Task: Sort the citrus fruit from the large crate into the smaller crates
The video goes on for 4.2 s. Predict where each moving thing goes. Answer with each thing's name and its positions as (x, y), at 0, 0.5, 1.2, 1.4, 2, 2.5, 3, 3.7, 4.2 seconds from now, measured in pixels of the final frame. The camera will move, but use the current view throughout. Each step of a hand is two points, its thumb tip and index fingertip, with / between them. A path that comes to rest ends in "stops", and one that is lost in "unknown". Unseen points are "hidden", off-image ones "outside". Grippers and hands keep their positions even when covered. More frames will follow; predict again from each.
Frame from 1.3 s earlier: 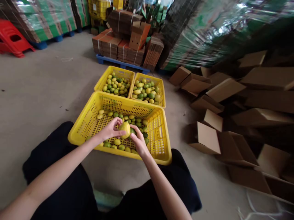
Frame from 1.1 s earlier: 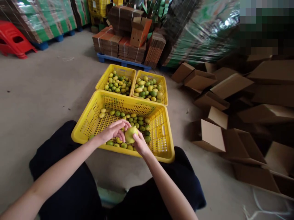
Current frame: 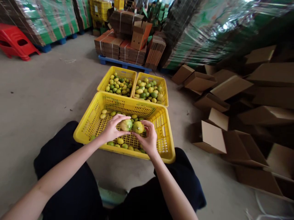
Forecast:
yellow lemon: (138, 127) (137, 130) (136, 134) (136, 132) (135, 134) (138, 133) (137, 135) (136, 133) (126, 102)
green and pale yellow lemon: (126, 125) (125, 127) (119, 124) (119, 126) (121, 131) (121, 127) (118, 129) (116, 124) (106, 115)
left hand: (131, 133)/(131, 119) (125, 119)/(130, 125) (119, 117)/(125, 118) (119, 118)/(123, 119) (119, 117)/(127, 123) (118, 117)/(121, 121) (118, 119)/(122, 123) (115, 116)/(119, 118) (105, 107)/(107, 107)
right hand: (133, 133)/(141, 124) (140, 122)/(134, 127) (139, 122)/(134, 127) (141, 121)/(135, 127) (138, 122)/(132, 127) (139, 124)/(139, 126) (141, 124)/(135, 128) (138, 126)/(133, 122) (128, 101)/(128, 103)

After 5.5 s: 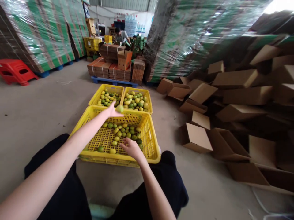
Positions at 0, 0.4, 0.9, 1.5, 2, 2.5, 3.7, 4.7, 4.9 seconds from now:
large bumpy green lemon: (110, 125) (110, 125) (110, 125) (111, 126) (112, 126) (102, 124) (104, 122) stops
left hand: (118, 98)/(122, 102) (111, 130)/(111, 132) (104, 139)/(102, 138) (112, 128)/(113, 124) (114, 124)/(112, 129) (102, 120)/(104, 125) (107, 125)/(109, 119) (107, 134)/(107, 121) (104, 125)/(109, 122)
right hand: (120, 144)/(121, 143) (120, 149)/(124, 146) (119, 153)/(122, 150) (121, 159)/(121, 153) (121, 154)/(121, 147) (120, 141)/(119, 140) (116, 131)/(120, 126) (115, 130)/(120, 123) (117, 127)/(117, 123)

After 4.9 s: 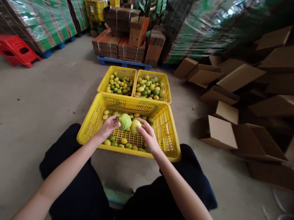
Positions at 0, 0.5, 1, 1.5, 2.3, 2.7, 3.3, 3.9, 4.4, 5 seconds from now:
large bumpy green lemon: (124, 122) (131, 129) (140, 126) (139, 127) (140, 126) (140, 126) (140, 127) (142, 126) (140, 124) (139, 129)
small pale yellow lemon: (136, 126) (133, 127) (131, 128) (126, 124) (128, 123) (128, 121) (127, 122) (129, 123) (129, 121) (129, 124)
left hand: (121, 124)/(124, 118) (135, 138)/(130, 123) (132, 136)/(131, 126) (129, 129)/(129, 119) (128, 129)/(127, 114) (128, 129)/(127, 117) (129, 129)/(125, 116) (128, 131)/(127, 117) (127, 124)/(129, 116) (126, 123)/(128, 121)
right hand: (136, 126)/(135, 119) (131, 130)/(126, 127) (145, 120)/(129, 123) (130, 129)/(138, 121) (129, 129)/(138, 121) (130, 129)/(138, 121) (130, 129)/(138, 122) (137, 125)/(143, 121) (142, 122)/(142, 122) (139, 122)/(138, 124)

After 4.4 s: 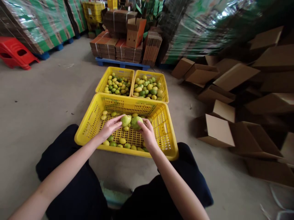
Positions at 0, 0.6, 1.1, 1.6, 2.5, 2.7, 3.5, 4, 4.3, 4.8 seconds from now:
large bumpy green lemon: (137, 123) (135, 128) (133, 127) (133, 128) (136, 123) (135, 122) (137, 130) (136, 127) (139, 126) (134, 127)
small pale yellow lemon: (126, 120) (126, 124) (124, 123) (122, 124) (124, 122) (124, 121) (124, 124) (117, 126) (119, 124) (114, 121)
left hand: (124, 123)/(126, 116) (123, 122)/(125, 121) (125, 125)/(125, 121) (122, 119)/(125, 125) (126, 129)/(123, 118) (125, 128)/(124, 117) (122, 124)/(124, 119) (116, 120)/(119, 121) (117, 118)/(119, 118) (113, 113)/(117, 117)
right hand: (138, 121)/(139, 121) (135, 121)/(135, 123) (134, 121)/(133, 123) (136, 124)/(132, 125) (131, 128)/(138, 118) (131, 128)/(137, 117) (136, 120)/(135, 123) (138, 122)/(136, 122) (141, 123)/(141, 121) (139, 122)/(137, 120)

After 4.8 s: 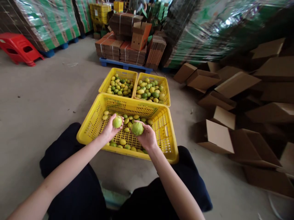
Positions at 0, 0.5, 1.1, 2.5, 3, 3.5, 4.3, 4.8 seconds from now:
large bumpy green lemon: (137, 128) (140, 134) (140, 133) hidden hidden (140, 149) hidden hidden
small pale yellow lemon: (117, 122) (121, 129) (121, 125) hidden hidden hidden hidden hidden
left hand: (117, 114)/(121, 118) (124, 119)/(126, 128) (121, 119)/(125, 123) (118, 126)/(118, 128) (117, 131)/(118, 132) (108, 135)/(108, 133) (110, 141)/(114, 141) (114, 140)/(113, 138)
right hand: (142, 124)/(140, 121) (144, 123)/(138, 128) (139, 123)/(138, 126) unknown

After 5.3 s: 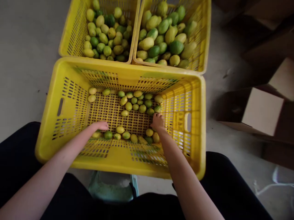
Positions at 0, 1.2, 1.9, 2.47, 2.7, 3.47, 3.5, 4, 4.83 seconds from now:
dark green lime: hidden (126, 128) (114, 100) (109, 117) (112, 129) (123, 131) (123, 132) (119, 132) (121, 130)
oval green lemon: hidden hidden (151, 109) (166, 177) (152, 187) (148, 172) (148, 171) (150, 179) (140, 168)
left hand: (108, 132)/(106, 131) (126, 124)/(131, 125) (110, 99)/(118, 108) unknown
right hand: (151, 125)/(153, 115) (154, 126)/(154, 119) (147, 117)/(151, 109) (227, 201)/(146, 176) outside/(131, 187) unknown

